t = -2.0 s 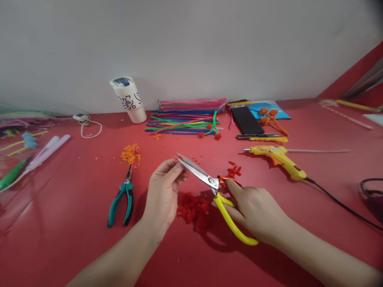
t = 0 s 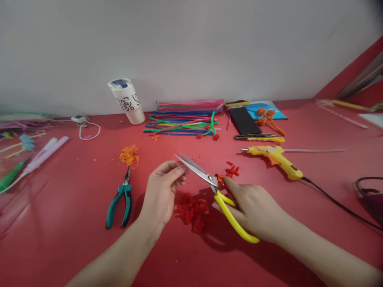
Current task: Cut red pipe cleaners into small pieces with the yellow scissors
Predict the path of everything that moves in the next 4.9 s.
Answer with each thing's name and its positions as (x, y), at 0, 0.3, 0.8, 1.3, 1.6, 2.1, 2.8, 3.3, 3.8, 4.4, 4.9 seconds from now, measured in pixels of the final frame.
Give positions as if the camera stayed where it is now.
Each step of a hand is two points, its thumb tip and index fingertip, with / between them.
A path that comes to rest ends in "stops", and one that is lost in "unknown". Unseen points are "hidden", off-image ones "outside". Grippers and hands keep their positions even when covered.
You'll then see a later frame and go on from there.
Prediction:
yellow-handled scissors: (215, 187) (216, 189) (216, 189) (216, 189) (215, 188) (224, 162) (223, 165) (232, 155) (231, 157) (244, 147) (246, 144)
small red pipe cleaner piece: (183, 164) (182, 164) (180, 163) (180, 162) (177, 161) (208, 178) (217, 175) (220, 175) (221, 178) (235, 159) hidden
left hand: (185, 169)/(184, 167) (184, 167)/(184, 168) (184, 167)/(184, 165) (183, 167)/(183, 164) (181, 165)/(181, 164) (209, 182)/(208, 186) (218, 170)/(220, 178) (195, 161)/(192, 176) (213, 171)/(214, 175) (204, 166)/(205, 163) (195, 169)/(200, 170)
right hand: (217, 199)/(225, 195) (217, 201)/(226, 194) (217, 200)/(225, 194) (218, 201)/(228, 197) (219, 199)/(233, 201) (215, 183)/(216, 182) (221, 182)/(230, 183) (223, 176)/(226, 179) (226, 176)/(231, 180) (239, 167)/(243, 171) (243, 164)/(239, 164)

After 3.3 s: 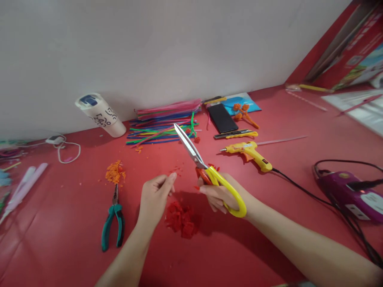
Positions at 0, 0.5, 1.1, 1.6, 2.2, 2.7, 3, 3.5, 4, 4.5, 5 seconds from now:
yellow-handled scissors: (206, 167) (205, 168) (217, 154) (219, 151) (199, 168) (196, 180) (200, 172) (194, 177) (195, 182) (197, 186) (198, 191)
small red pipe cleaner piece: (197, 187) (198, 191) (211, 167) hidden hidden hidden hidden hidden hidden hidden hidden
small red pipe cleaner piece: hidden hidden hidden hidden hidden (192, 195) (196, 189) (191, 190) (193, 193) (166, 174) (160, 172)
left hand: (174, 177)/(174, 191) (189, 186)/(191, 190) (182, 181)/(183, 177) (175, 183)/(180, 183) (197, 213)/(201, 215) (197, 196)/(188, 192) (200, 191)/(192, 187) (192, 192)/(192, 193) (192, 198)/(195, 197) (168, 178)/(166, 178) (162, 177)/(161, 175)
right hand: (199, 188)/(202, 190) (202, 188)/(206, 191) (214, 175)/(218, 177) (219, 170)/(216, 170) (198, 185)/(202, 184) (194, 197)/(200, 197) (199, 191)/(203, 191) (194, 192)/(201, 192) (196, 196)/(206, 196) (196, 201)/(205, 189) (199, 201)/(206, 191)

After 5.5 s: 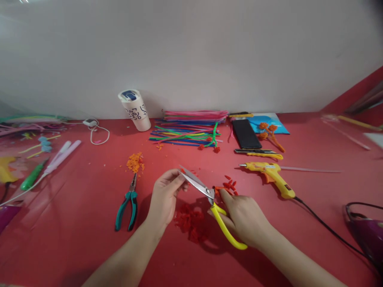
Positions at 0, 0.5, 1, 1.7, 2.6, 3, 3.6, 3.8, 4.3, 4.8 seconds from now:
yellow-handled scissors: (212, 199) (213, 199) (213, 199) (222, 182) (222, 182) (221, 191) (210, 197) stops
small red pipe cleaner piece: (183, 171) (183, 171) (182, 171) (200, 184) (212, 197) (196, 182) (181, 172) stops
left hand: (185, 176)/(184, 174) (185, 177)/(184, 175) (185, 176)/(184, 175) (200, 187)/(201, 190) (214, 201)/(213, 202) (198, 187)/(196, 185) (184, 177)/(183, 177) (183, 176)/(183, 174) stops
right hand: (213, 208)/(221, 205) (214, 208)/(222, 206) (213, 207)/(222, 205) (213, 192)/(215, 197) (212, 197)/(215, 199) (213, 203)/(226, 203) (212, 206)/(220, 200) (212, 207)/(220, 201) (212, 207)/(221, 205) (214, 204)/(225, 205)

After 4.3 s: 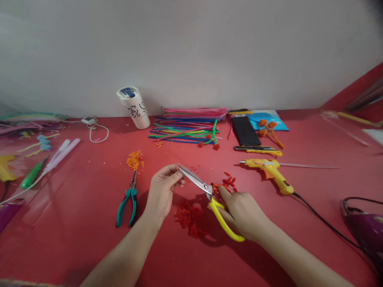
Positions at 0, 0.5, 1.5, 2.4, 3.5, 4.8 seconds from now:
yellow-handled scissors: (211, 195) (211, 193) (217, 185) (212, 194) (228, 178) (217, 184)
small red pipe cleaner piece: (180, 169) (180, 168) (208, 192) (182, 170) (212, 195) (211, 197)
left hand: (183, 173)/(181, 170) (182, 171)/(181, 169) (208, 193)/(206, 191) (185, 174)/(185, 175) (212, 199)/(212, 202) (210, 200)/(213, 202)
right hand: (212, 203)/(221, 201) (213, 200)/(224, 201) (212, 196)/(221, 199) (213, 203)/(221, 199) (214, 194)/(212, 190) (213, 198)/(219, 199)

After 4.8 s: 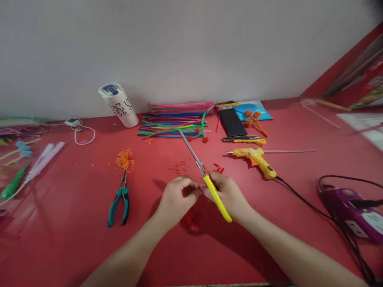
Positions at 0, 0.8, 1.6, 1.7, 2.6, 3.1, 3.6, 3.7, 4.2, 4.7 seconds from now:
yellow-handled scissors: (205, 175) (199, 186) (199, 187) (199, 187) (205, 171) (222, 156) (217, 160) (215, 162) (212, 166) (208, 172)
small red pipe cleaner piece: (199, 187) (167, 165) (165, 165) (165, 165) (194, 185) hidden hidden hidden hidden hidden
left hand: (199, 191)/(201, 192) (169, 169)/(168, 169) (168, 168)/(167, 170) (168, 168)/(167, 170) (194, 189)/(195, 191) (183, 175)/(178, 186) (198, 207)/(201, 211) (200, 212)/(202, 213) (202, 217)/(204, 217) (198, 191)/(196, 185)
right hand: (201, 188)/(207, 189) (200, 193)/(208, 188) (200, 195)/(208, 188) (200, 195)/(207, 188) (199, 186)/(203, 186) (223, 169)/(227, 171) (221, 171)/(223, 171) (220, 173)/(221, 173) (216, 176)/(219, 176) (209, 184)/(211, 184)

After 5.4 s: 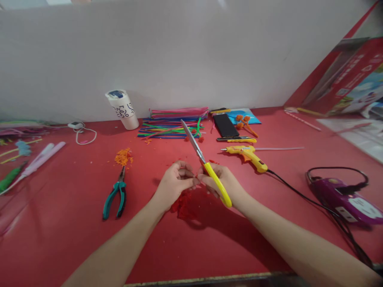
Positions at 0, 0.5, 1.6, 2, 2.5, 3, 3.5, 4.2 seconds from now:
yellow-handled scissors: (205, 163) (202, 154) (202, 181) (201, 182) (201, 182) (201, 182) (205, 164) (201, 167)
small red pipe cleaner piece: (197, 177) (185, 160) (168, 160) (167, 159) (168, 159) (167, 159) (184, 170) (194, 182)
left hand: (201, 180)/(191, 171) (188, 164)/(187, 168) (170, 163)/(172, 162) (170, 162)/(172, 161) (170, 162)/(171, 163) (169, 161)/(170, 162) (183, 170)/(184, 174) (195, 184)/(192, 184)
right hand: (199, 178)/(201, 179) (197, 164)/(205, 170) (201, 188)/(210, 183) (201, 187)/(210, 186) (201, 188)/(211, 189) (199, 188)/(213, 189) (196, 174)/(196, 177) (195, 179)/(199, 182)

